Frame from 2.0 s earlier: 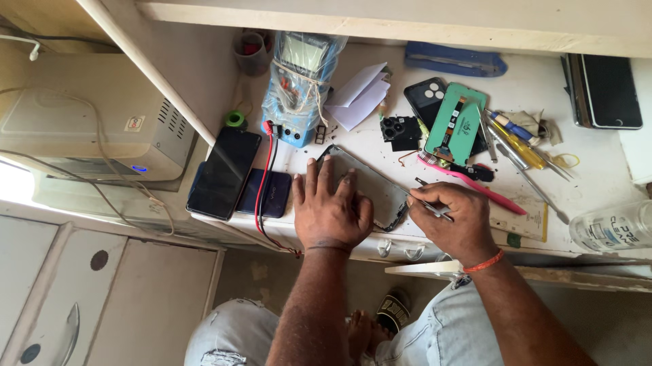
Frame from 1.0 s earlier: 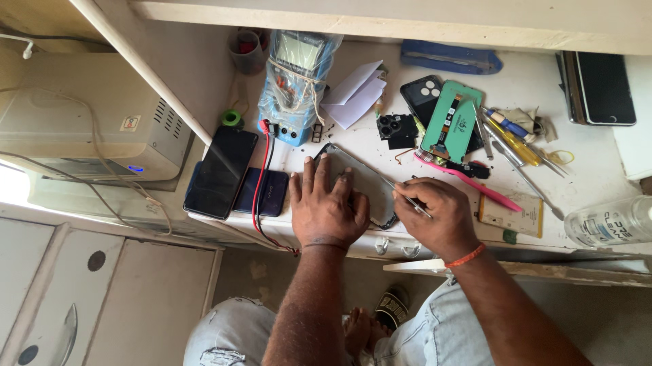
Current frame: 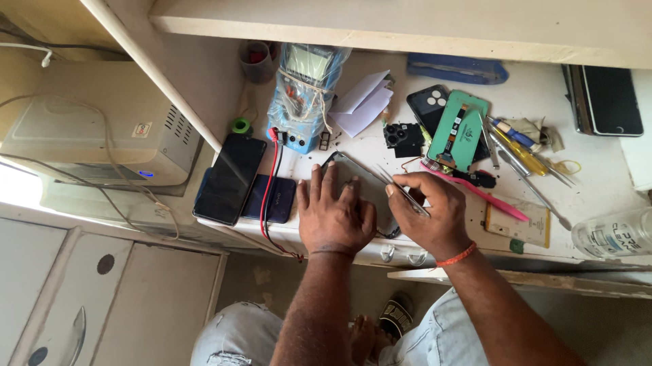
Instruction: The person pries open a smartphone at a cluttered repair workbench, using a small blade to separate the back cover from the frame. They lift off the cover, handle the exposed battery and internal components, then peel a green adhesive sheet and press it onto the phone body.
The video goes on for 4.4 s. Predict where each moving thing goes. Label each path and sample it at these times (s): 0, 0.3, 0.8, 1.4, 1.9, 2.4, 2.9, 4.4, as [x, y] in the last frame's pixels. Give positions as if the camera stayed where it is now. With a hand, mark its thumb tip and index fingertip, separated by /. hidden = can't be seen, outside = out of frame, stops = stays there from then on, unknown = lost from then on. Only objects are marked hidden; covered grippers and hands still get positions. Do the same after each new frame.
grey smartphone frame: [363, 194] [359, 189] [365, 196] [368, 199] [379, 208] [399, 205] [401, 204] [406, 203]
metal tweezers: [404, 193] [395, 191] [405, 196] [383, 165] [386, 179] [400, 181] [401, 180] [419, 171]
left hand: [364, 203]/[356, 179] [360, 198]/[344, 167] [356, 203]/[339, 167] [360, 208]/[347, 175] [374, 213]/[362, 183] [393, 211]/[381, 181] [394, 207]/[382, 180] [398, 208]/[387, 181]
right hand: [392, 188]/[397, 178] [388, 189]/[384, 176] [406, 195]/[403, 179] [378, 167]/[379, 154] [381, 176]/[385, 174] [396, 179]/[401, 177] [396, 179]/[399, 176] [411, 166]/[413, 167]

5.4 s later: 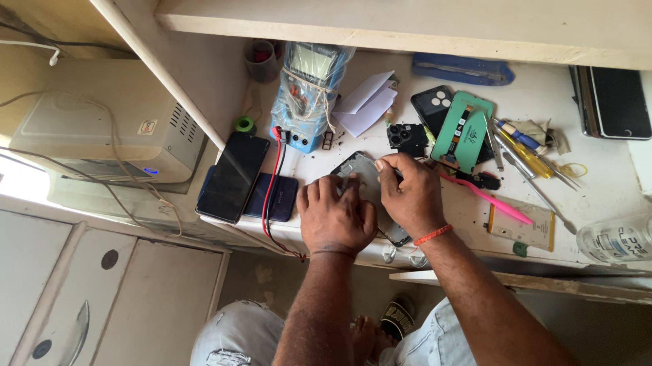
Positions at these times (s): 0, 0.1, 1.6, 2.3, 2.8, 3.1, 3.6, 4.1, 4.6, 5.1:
grey smartphone frame: [373, 198] [373, 198] [373, 194] [373, 193] [374, 193] [376, 192] [388, 185] [394, 184] [397, 184] [401, 183]
metal tweezers: [386, 168] [387, 168] [387, 164] [387, 164] [388, 163] [388, 163] [392, 160] [389, 164] [390, 163] [400, 159]
left hand: [364, 202]/[356, 176] [364, 202]/[356, 176] [365, 199]/[357, 174] [364, 197]/[358, 172] [365, 197]/[358, 172] [367, 197]/[359, 172] [377, 196]/[367, 170] [384, 194]/[375, 172] [384, 192]/[377, 171] [389, 192]/[381, 169]
right hand: [379, 162]/[382, 164] [380, 162]/[383, 164] [379, 160]/[383, 161] [380, 158]/[384, 160] [381, 158]/[386, 160] [381, 162]/[385, 161] [388, 160]/[391, 153] [383, 166]/[385, 159] [385, 164]/[386, 156] [394, 159]/[395, 153]

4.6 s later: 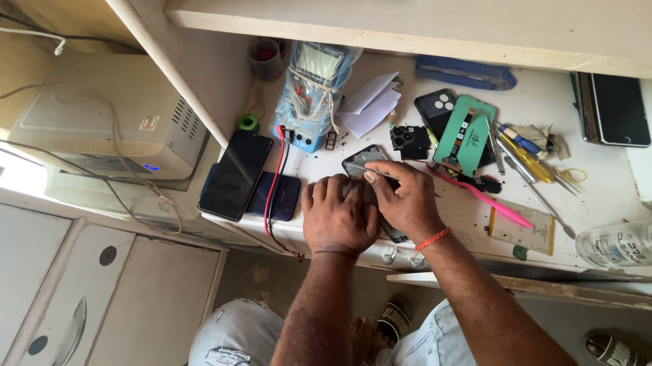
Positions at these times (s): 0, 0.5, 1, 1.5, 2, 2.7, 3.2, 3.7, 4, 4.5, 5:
grey smartphone frame: [381, 194] [386, 194] [394, 194] [392, 195] [393, 196] [395, 194] [399, 193] [400, 193] [400, 194] [404, 194] [409, 196]
metal tweezers: [375, 172] [386, 168] [390, 177] [385, 178] [384, 178] [396, 170] [414, 167] [414, 166] [410, 167] [409, 172] [411, 174]
left hand: [367, 203]/[360, 180] [373, 203]/[365, 178] [383, 202]/[376, 181] [381, 201]/[374, 182] [382, 203]/[374, 185] [382, 203]/[375, 176] [387, 203]/[380, 177] [387, 202]/[381, 177] [387, 202]/[381, 179] [392, 203]/[386, 178] [396, 204]/[390, 179]
right hand: [369, 173]/[370, 165] [380, 168]/[381, 161] [386, 178]/[385, 169] [380, 179]/[379, 172] [382, 178]/[382, 171] [392, 171]/[391, 164] [409, 165]/[409, 158] [410, 164]/[409, 156] [407, 168]/[405, 159] [408, 172]/[405, 165] [408, 175]/[407, 167]

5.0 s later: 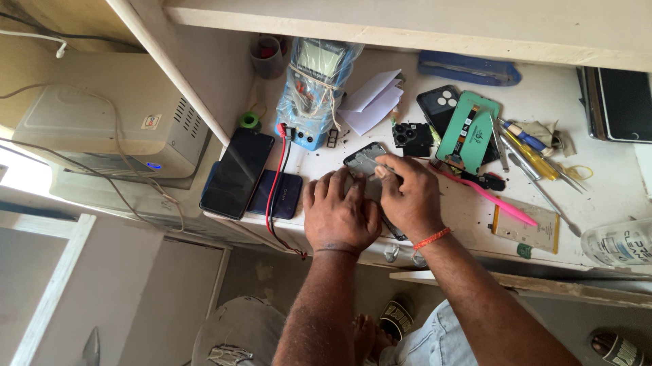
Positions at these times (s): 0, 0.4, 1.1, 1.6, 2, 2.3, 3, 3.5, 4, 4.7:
grey smartphone frame: [382, 191] [380, 189] [382, 189] [380, 190] [359, 153] [353, 159] [347, 157] [346, 160] [344, 163] [342, 164]
metal tweezers: [385, 168] [378, 168] [373, 172] [374, 173] [380, 135] [369, 157] [411, 194] [399, 222] [394, 227] [394, 231]
left hand: [367, 200]/[361, 173] [366, 199]/[360, 172] [372, 200]/[358, 173] [369, 202]/[357, 185] [347, 167]/[332, 133] [337, 173]/[330, 150] [326, 161]/[313, 141] [324, 168]/[313, 136] [319, 170]/[309, 140] [329, 171]/[308, 142]
right hand: [381, 168]/[380, 159] [377, 168]/[376, 159] [374, 172]/[373, 165] [374, 175]/[374, 166] [370, 135]/[376, 129] [358, 161]/[363, 154] [394, 188]/[407, 186] [381, 219]/[378, 211] [374, 223]/[374, 219] [379, 230]/[377, 225]

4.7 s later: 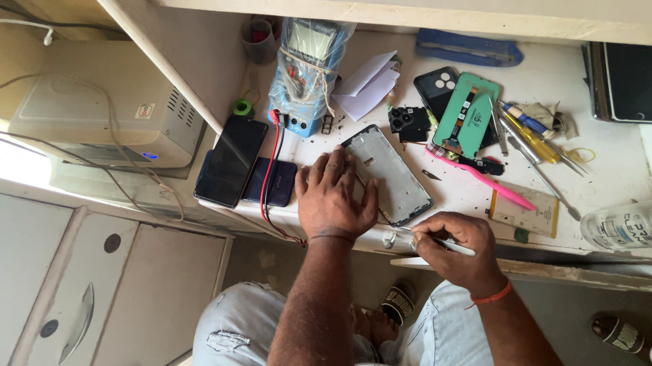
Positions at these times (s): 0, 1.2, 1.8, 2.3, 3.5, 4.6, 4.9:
metal tweezers: [436, 240] [430, 214] [426, 207] [424, 213] [425, 206] [450, 219] [454, 243]
left hand: [373, 183]/[350, 155] [372, 186]/[351, 157] [371, 188]/[349, 160] [369, 189]/[349, 160] [370, 188]/[349, 161] [363, 191]/[344, 161] [357, 189]/[341, 159]
right hand: [421, 239]/[419, 234] [413, 215]/[414, 216] [407, 209]/[414, 208] [413, 212]/[416, 212] [406, 209]/[413, 211] [437, 220]/[429, 217] [430, 230]/[445, 228]

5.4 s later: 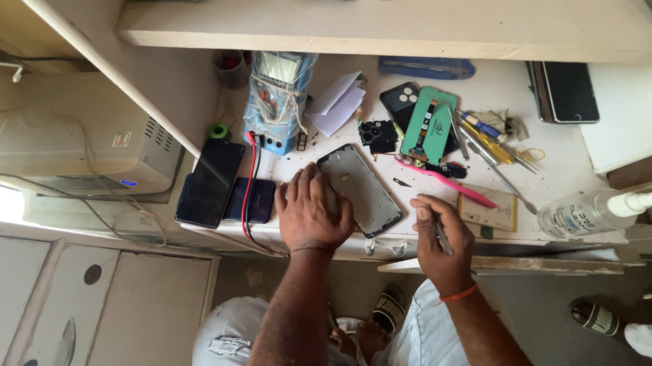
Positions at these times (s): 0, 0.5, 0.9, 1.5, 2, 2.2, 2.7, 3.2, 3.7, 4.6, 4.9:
grey smartphone frame: [359, 191] [358, 184] [349, 176] [363, 180] [366, 177] [367, 176] [367, 171] [367, 170] [369, 159] [370, 153] [387, 130]
metal tweezers: [441, 232] [412, 220] [409, 207] [404, 221] [399, 215] [399, 213] [389, 209] [389, 211] [406, 193] [415, 184] [441, 163]
left hand: [340, 197]/[324, 174] [341, 195]/[327, 184] [342, 192]/[330, 183] [348, 195]/[332, 179] [345, 190]/[331, 179] [345, 188]/[332, 176] [346, 184]/[333, 172] [344, 182]/[331, 173] [341, 179]/[336, 172] [356, 155]/[333, 149] [354, 149]/[336, 141]
right hand: [417, 211]/[418, 202] [380, 212]/[392, 199] [389, 193]/[394, 189] [393, 217]/[390, 207] [389, 215]/[384, 195] [390, 214]/[385, 193] [386, 210]/[384, 190] [385, 211]/[382, 190] [396, 187]/[392, 166] [407, 177]/[399, 162] [415, 157]/[418, 142]

